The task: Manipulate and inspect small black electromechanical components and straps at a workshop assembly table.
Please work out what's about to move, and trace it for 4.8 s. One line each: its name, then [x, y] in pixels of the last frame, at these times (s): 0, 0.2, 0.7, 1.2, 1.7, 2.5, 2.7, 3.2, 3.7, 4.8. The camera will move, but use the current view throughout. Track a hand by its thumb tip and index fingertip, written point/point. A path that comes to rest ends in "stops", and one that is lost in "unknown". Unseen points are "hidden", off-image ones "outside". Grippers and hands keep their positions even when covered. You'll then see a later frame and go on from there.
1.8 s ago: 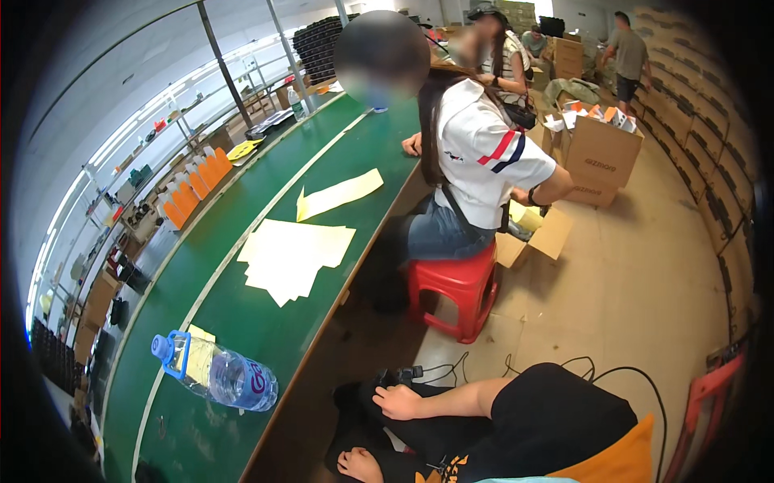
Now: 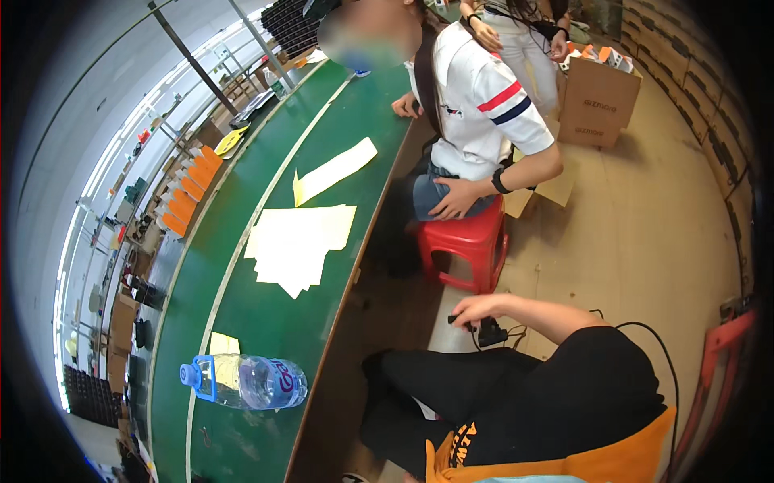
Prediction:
small black camera with strap: [491, 332] [471, 348] [463, 345] [462, 347] [458, 350] [459, 346] [468, 333] hidden hidden hidden
small black camera with strap: [467, 321] [443, 346] [439, 348] [436, 350] [433, 352] [433, 348] hidden hidden hidden hidden
left hand: [371, 452]/[367, 446] [362, 458]/[358, 451] [361, 452]/[358, 444] [381, 445]/[380, 437] [402, 438]/[403, 429] [420, 449]/[420, 440] [456, 472]/[449, 467] [471, 475]/[458, 478] [483, 478]/[475, 481] outside
right hand: [453, 328]/[459, 329] [442, 380]/[439, 375] [436, 385]/[432, 382] [440, 389]/[436, 386] [439, 390]/[435, 387] [441, 387]/[438, 384] [449, 373]/[449, 367] [444, 366]/[444, 356] stops

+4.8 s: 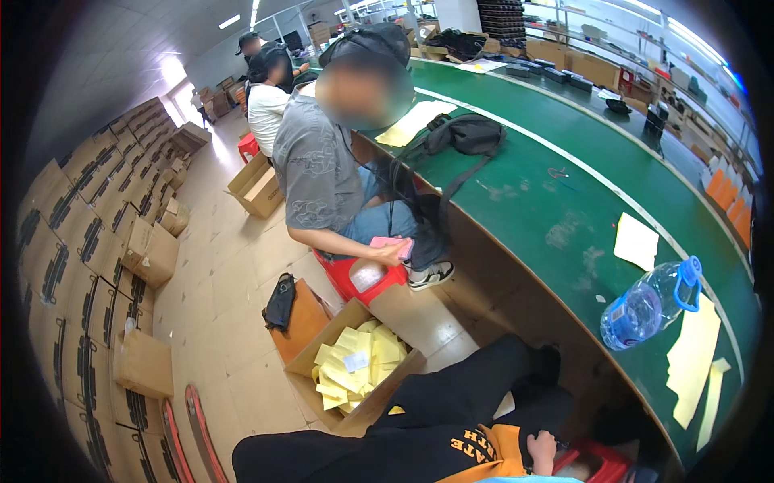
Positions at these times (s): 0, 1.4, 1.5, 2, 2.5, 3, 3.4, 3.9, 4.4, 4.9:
small black camera with strap: hidden [531, 459] [529, 462] [531, 456] [531, 458] [541, 452] [555, 430] [555, 436] [563, 441] [561, 442]
small black camera with strap: hidden [549, 437] [547, 441] [547, 436] [546, 438] [555, 433] [564, 407] [566, 410] [573, 416] [574, 414]
left hand: [369, 471]/[375, 462] [464, 358]/[458, 366] [480, 351]/[472, 358] [497, 340]/[489, 345] [492, 360]/[483, 361] [499, 361]/[505, 354] [502, 358]/[507, 351] [502, 360]/[505, 351] [515, 368]/[517, 354] [514, 365]/[517, 352]
right hand: [532, 437]/[538, 438] [519, 430]/[521, 431] [520, 431]/[522, 430] [520, 425]/[522, 424] [521, 427]/[521, 428] [534, 420]/[538, 419] [538, 401]/[544, 400] [540, 403]/[546, 403] [553, 409]/[559, 411] [554, 408]/[560, 411]

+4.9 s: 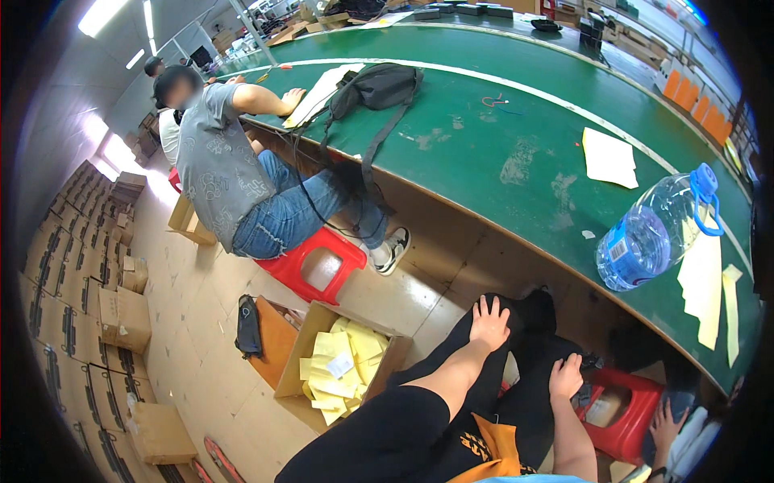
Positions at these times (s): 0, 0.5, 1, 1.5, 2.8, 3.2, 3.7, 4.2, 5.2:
left hand: [505, 327]/[503, 311] [504, 328]/[502, 313] [503, 327]/[501, 313] [503, 327]/[500, 313] [487, 316]/[487, 310] [486, 318]/[490, 314] [499, 325]/[497, 323] [506, 331]/[506, 326] [502, 328]/[509, 319]
right hand: [563, 360]/[570, 362] [562, 361]/[569, 362] [562, 361]/[569, 362] [562, 360]/[569, 361] [550, 355]/[558, 355] [548, 356]/[556, 356] [554, 354]/[561, 353] [566, 358]/[573, 359] [567, 358]/[576, 353]

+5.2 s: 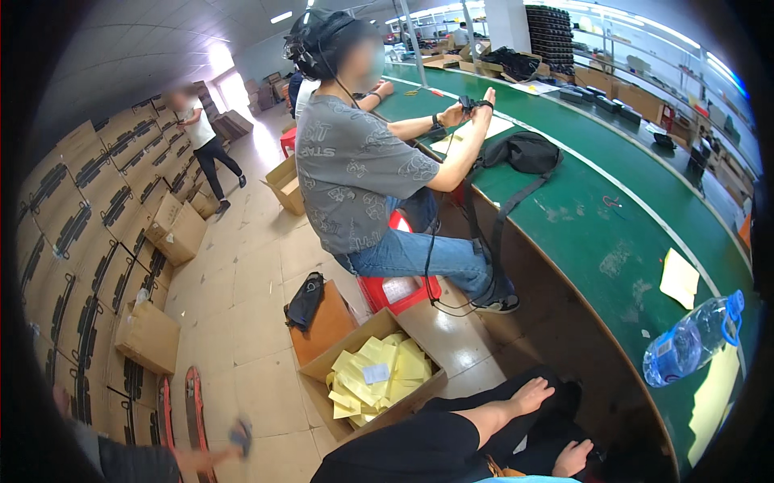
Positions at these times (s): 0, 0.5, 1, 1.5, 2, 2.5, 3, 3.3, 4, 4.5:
left hand: [539, 397]/[548, 392] [538, 396]/[550, 392] [538, 397]/[549, 393] [538, 397]/[548, 393] [537, 399]/[547, 394] [536, 397]/[546, 393] [535, 398]/[546, 393] [538, 394]/[539, 395] [539, 409]/[537, 410] [544, 456]/[551, 449]
right hand: [577, 444]/[586, 442] [577, 441]/[582, 445] [576, 442]/[581, 445] [576, 441]/[581, 444] [576, 443]/[581, 446] [577, 443]/[588, 442] [575, 447]/[584, 445] [572, 445]/[581, 445] [597, 482]/outside [550, 445]/[555, 450]

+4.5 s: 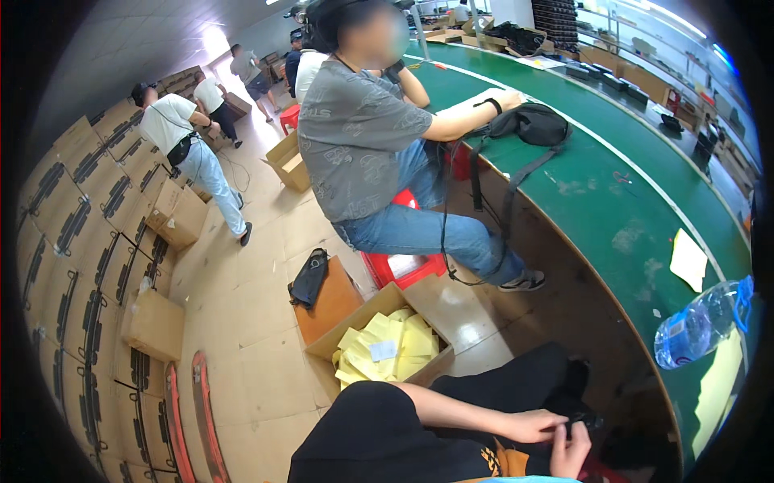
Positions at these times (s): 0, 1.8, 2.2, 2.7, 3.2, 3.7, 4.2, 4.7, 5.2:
small black camera with strap: [588, 418] [604, 462] [609, 460] [612, 452] [602, 449] outside [622, 482] [623, 477] outside
small black camera with strap: [568, 419] [562, 411] [578, 418] [603, 428] [597, 427] [574, 388] [550, 372] [540, 389] [559, 402]
left hand: [555, 438]/[562, 430] [556, 396]/[568, 399] [566, 451]/[571, 447] [591, 443]/[594, 441] [576, 464]/[584, 463] [570, 379]/[589, 369] [544, 352]/[557, 348] [540, 366]/[552, 367] [551, 376]/[566, 383]
right hand: [563, 427]/[567, 432] [642, 463]/[642, 456] [601, 427]/[603, 432] [605, 465]/[611, 461] [599, 470]/[597, 460] outside outside outside unknown

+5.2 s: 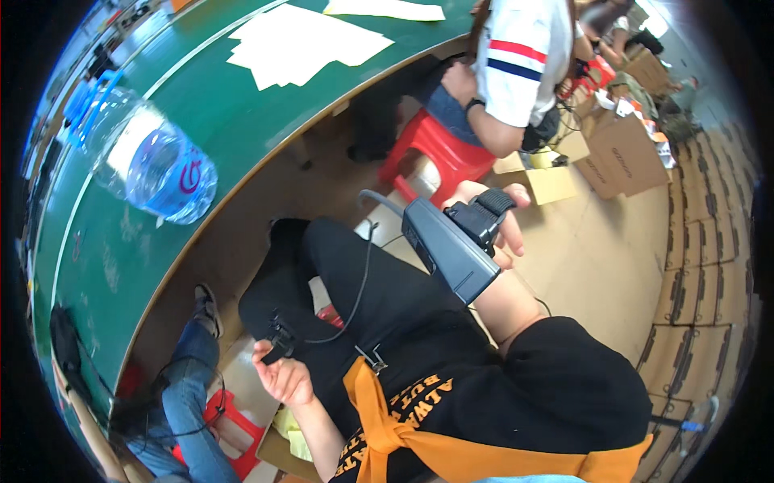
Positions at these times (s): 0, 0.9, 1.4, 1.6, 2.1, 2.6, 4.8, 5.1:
small black camera with strap: [452, 246] [399, 177] [389, 182] [385, 179] [331, 233] [439, 137] [316, 227] [336, 218]
small black camera with strap: [282, 334] [286, 332] [285, 333] [285, 333] [285, 333] [219, 331] [246, 330] [260, 296]
left hand: [254, 360]/[254, 341] [265, 352]/[285, 376] [265, 353]/[286, 378] [266, 352]/[287, 377] [261, 345]/[270, 329] [186, 350]/[176, 323] [262, 302]/[250, 294] [277, 296]/[265, 298]
right hand: [526, 195]/[526, 252] [504, 178]/[503, 224] [508, 191]/[504, 236] [509, 193]/[503, 242] [375, 236]/[325, 210] [405, 157]/[400, 131] [324, 246]/[300, 229] [326, 250]/[314, 233]

